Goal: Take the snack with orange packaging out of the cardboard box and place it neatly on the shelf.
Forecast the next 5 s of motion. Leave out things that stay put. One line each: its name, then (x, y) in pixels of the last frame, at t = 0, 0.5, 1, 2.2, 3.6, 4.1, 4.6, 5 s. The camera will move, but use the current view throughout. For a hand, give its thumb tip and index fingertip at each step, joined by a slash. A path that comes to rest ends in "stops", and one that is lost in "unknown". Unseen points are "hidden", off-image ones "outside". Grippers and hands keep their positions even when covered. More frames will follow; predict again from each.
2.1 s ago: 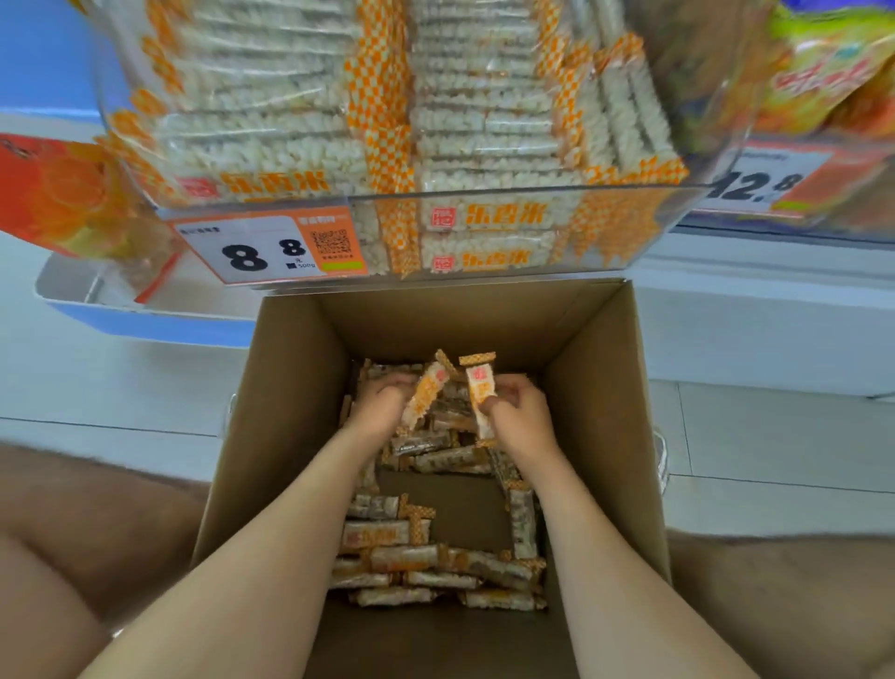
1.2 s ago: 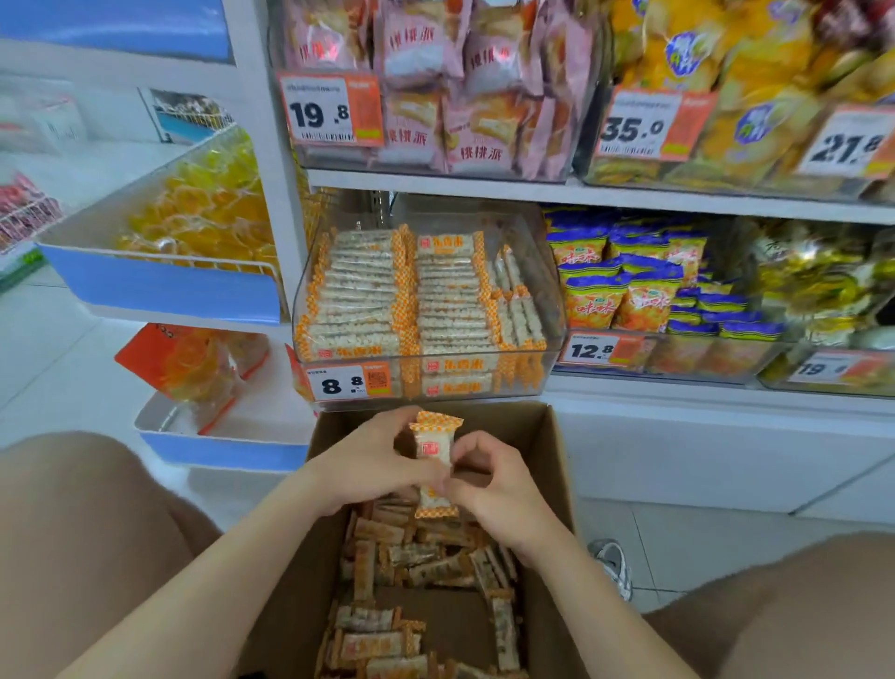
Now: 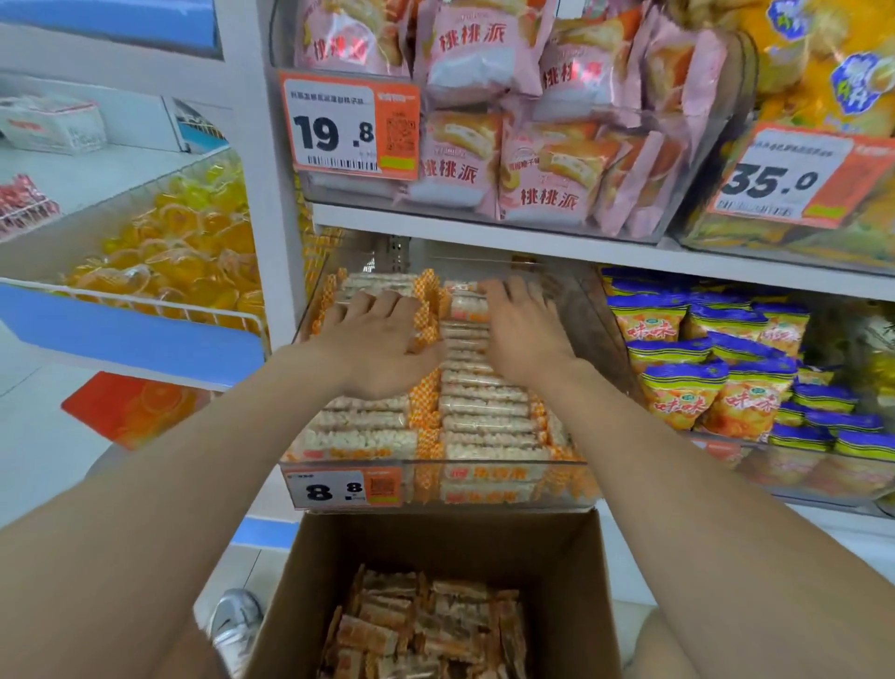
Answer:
orange-wrapped rice bar: (468, 304) (472, 301) (497, 314) stops
orange-wrapped rice bar: hidden hidden hidden hidden (488, 606) (486, 621) (445, 630) (466, 568)
orange-wrapped rice bar: hidden hidden hidden hidden hidden (459, 662) (439, 649) (462, 597)
left hand: (447, 342)/(416, 300) (451, 337)/(412, 306) (477, 431)/(468, 395) (402, 660)/(408, 651) (436, 670)/(437, 659) (450, 656)/(435, 620) (446, 645)/(446, 611) (475, 633)/(475, 589)
right hand: (500, 341)/(487, 288) (498, 304)/(508, 285) (520, 399)/(515, 402) (492, 661)/(491, 674) (499, 630)/(506, 603) (505, 646)/(502, 615) (465, 644)/(441, 611) (489, 617)/(476, 546)

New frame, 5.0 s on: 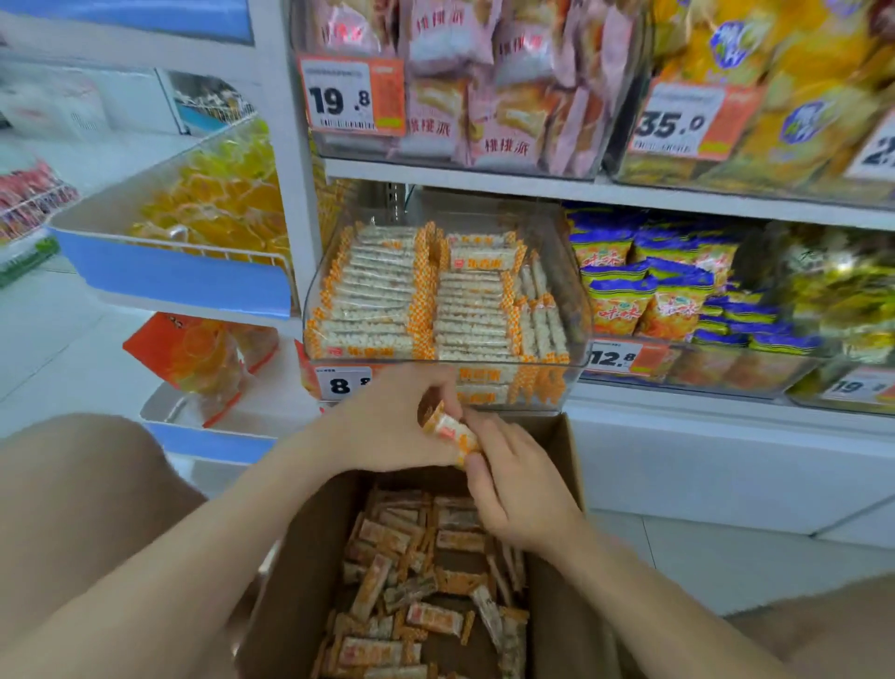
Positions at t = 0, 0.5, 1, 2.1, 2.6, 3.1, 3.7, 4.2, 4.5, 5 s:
orange-wrapped rice bar: (453, 431) (484, 281) (462, 252) (464, 267) (471, 272) stops
orange-wrapped rice bar: (447, 435) (484, 272) hidden hidden hidden hidden hidden hidden hidden hidden
orange-wrapped rice bar: hidden hidden hidden hidden hidden hidden hidden (462, 502) (462, 516) (480, 484)
left hand: (455, 451)/(455, 423) (428, 273)/(426, 262) (448, 251)/(441, 227) (447, 264)/(450, 256) (445, 267)/(449, 243) (468, 428)/(457, 430) (420, 532)/(418, 518) (404, 527)/(410, 495) (405, 524)/(411, 508) (422, 531)/(425, 513)
right hand: (467, 451)/(459, 411) (519, 295)/(502, 249) (480, 268)/(479, 223) (487, 268)/(470, 247) (512, 266)/(504, 237) (482, 408)/(485, 425) (485, 528)/(485, 533) (465, 546)/(470, 496) (472, 544)/(463, 506) (474, 491)/(475, 475)

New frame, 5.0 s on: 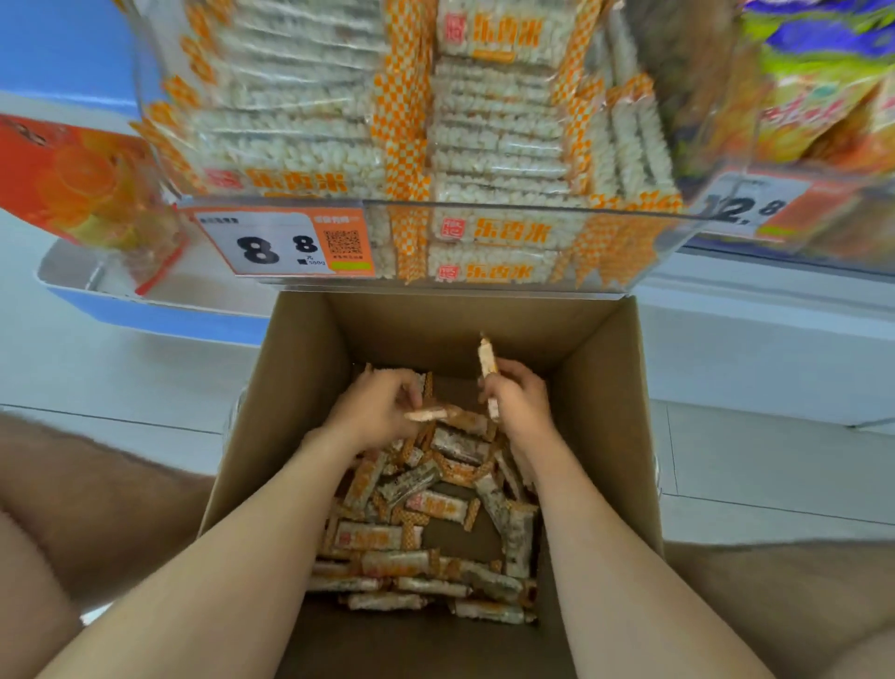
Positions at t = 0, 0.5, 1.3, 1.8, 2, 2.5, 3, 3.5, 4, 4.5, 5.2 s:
orange-wrapped rice bar: (488, 375) (536, 378) (516, 106) (490, 57) (492, 53) (501, 48) (523, 61) stops
orange-wrapped rice bar: (428, 414) (461, 412) (505, 128) (490, 46) (492, 37) (502, 23) (525, 19) stops
orange-wrapped rice bar: hidden hidden hidden hidden hidden hidden hidden (459, 415) (459, 415) (453, 419) (440, 392)
orange-wrapped rice bar: hidden hidden hidden hidden hidden hidden hidden (375, 427) (375, 427) (389, 452) (397, 396)
left hand: (415, 429)/(419, 410) (449, 458)/(461, 403) (522, 146)/(542, 51) (419, 78)/outside (414, 79)/(390, 3) (411, 34)/outside (419, 426)/(408, 423) (372, 473)/(370, 453) (388, 481)/(392, 468) (387, 447)/(374, 427) (408, 412)/(415, 384)
right hand: (482, 386)/(483, 364) (493, 430)/(499, 390) (567, 179)/outside (548, 81)/outside (565, 76)/outside (576, 34)/outside (495, 380)/(462, 375) (481, 449)/(483, 444) (478, 495)/(449, 444) (447, 435)/(460, 411) (452, 403)/(435, 381)

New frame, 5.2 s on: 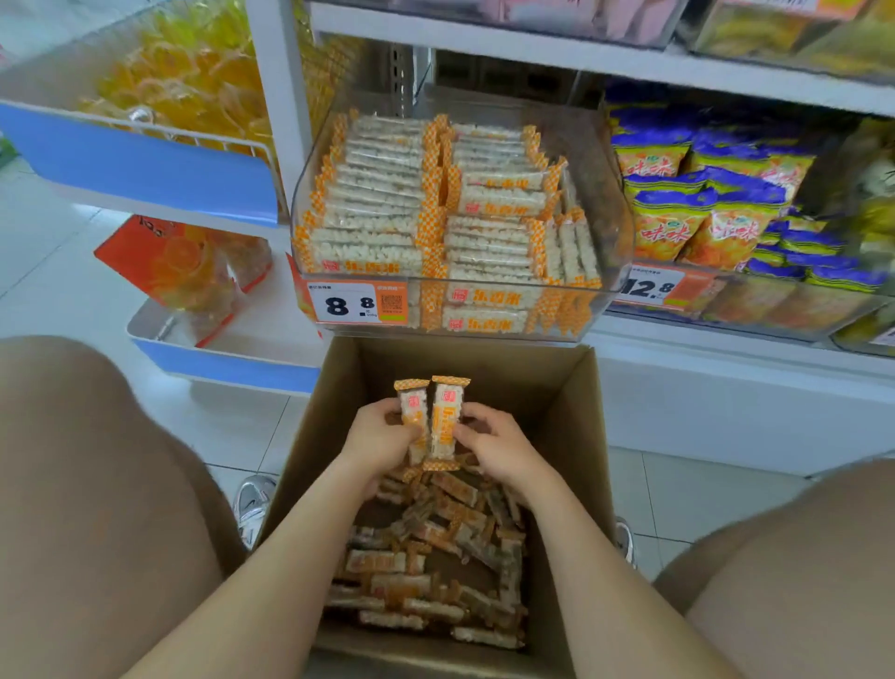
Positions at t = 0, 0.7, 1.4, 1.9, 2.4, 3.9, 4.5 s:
orange-wrapped rice bar: (446, 420) (517, 229) (473, 211) (477, 216) (485, 210) stops
orange-wrapped rice bar: (414, 419) (529, 218) hidden hidden hidden hidden hidden
orange-wrapped rice bar: hidden hidden hidden (467, 443) (467, 443) (451, 443) (469, 418)
left hand: (422, 431)/(428, 409) (451, 276)/(437, 225) (460, 206)/(469, 149) (459, 218)/(471, 178) (450, 353)/(454, 359) (394, 460)/(401, 422) (457, 455)/(462, 431)
right hand: (455, 426)/(443, 410) (537, 265)/(551, 194) (490, 225)/(470, 154) (496, 216)/(515, 157) (477, 371)/(491, 394) (456, 463)/(464, 441) (456, 433)/(466, 427)

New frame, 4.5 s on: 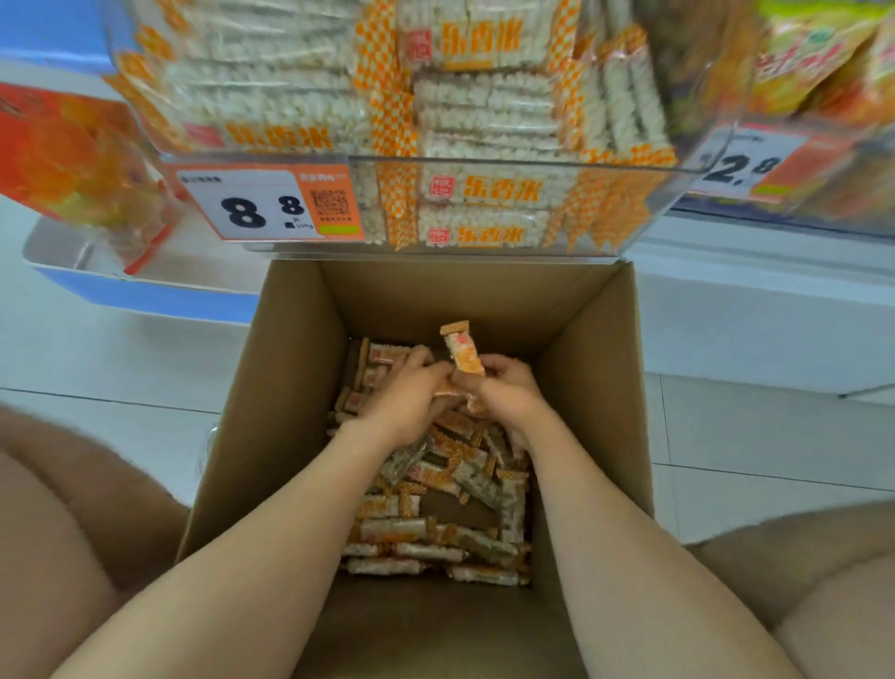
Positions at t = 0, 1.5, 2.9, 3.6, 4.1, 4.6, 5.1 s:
orange-wrapped rice bar: (464, 353) (533, 14) (508, 80) stops
orange-wrapped rice bar: (453, 395) outside outside hidden hidden hidden hidden
orange-wrapped rice bar: hidden (449, 424) (449, 424) (449, 424) (441, 414) (462, 376) (434, 403)
orange-wrapped rice bar: hidden hidden hidden hidden (408, 416) (419, 403) (437, 429)
left hand: (451, 398)/(456, 368) (387, 60)/outside (478, 357)/(464, 370) (390, 421)/(387, 387) (383, 426)/(397, 408) (406, 416)/(406, 384) (419, 442)/(437, 378)
right hand: (449, 374)/(462, 364) (597, 27)/outside (531, 301)/(492, 312) (473, 421)/(476, 425) (462, 424)/(457, 403) (471, 383)/(476, 371) (442, 397)/(432, 388)

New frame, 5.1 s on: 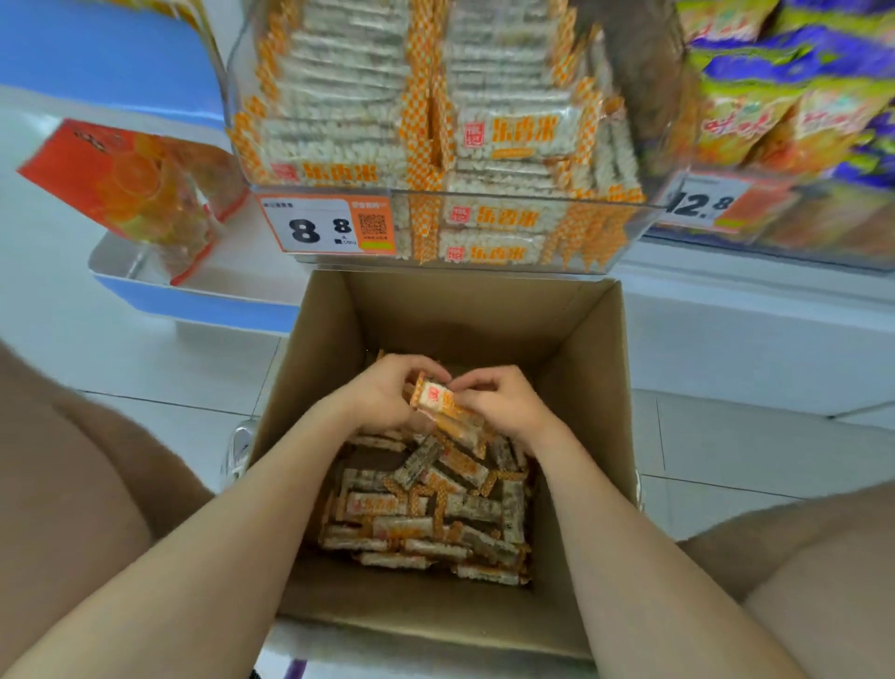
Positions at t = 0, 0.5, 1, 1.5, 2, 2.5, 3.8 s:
orange-wrapped rice bar: (445, 402) (498, 302) (506, 158) (490, 155) (495, 157) (509, 159) (509, 159)
orange-wrapped rice bar: (447, 424) (458, 265) (508, 138) hidden hidden hidden hidden
orange-wrapped rice bar: hidden hidden (469, 470) (469, 470) (469, 470) (469, 470) (478, 405)
left hand: (431, 435)/(448, 379) (487, 260)/(482, 222) (460, 179)/(465, 45) (471, 156)/(468, 89) (459, 162)/(422, 64) (441, 404)/(439, 392) (403, 418)/(409, 424)
right hand: (453, 396)/(444, 388) (477, 262)/(475, 291) (540, 151)/(507, 105) (521, 124)/(529, 62) (530, 145)/(556, 38) (493, 435)/(514, 432) (480, 422)/(488, 407)

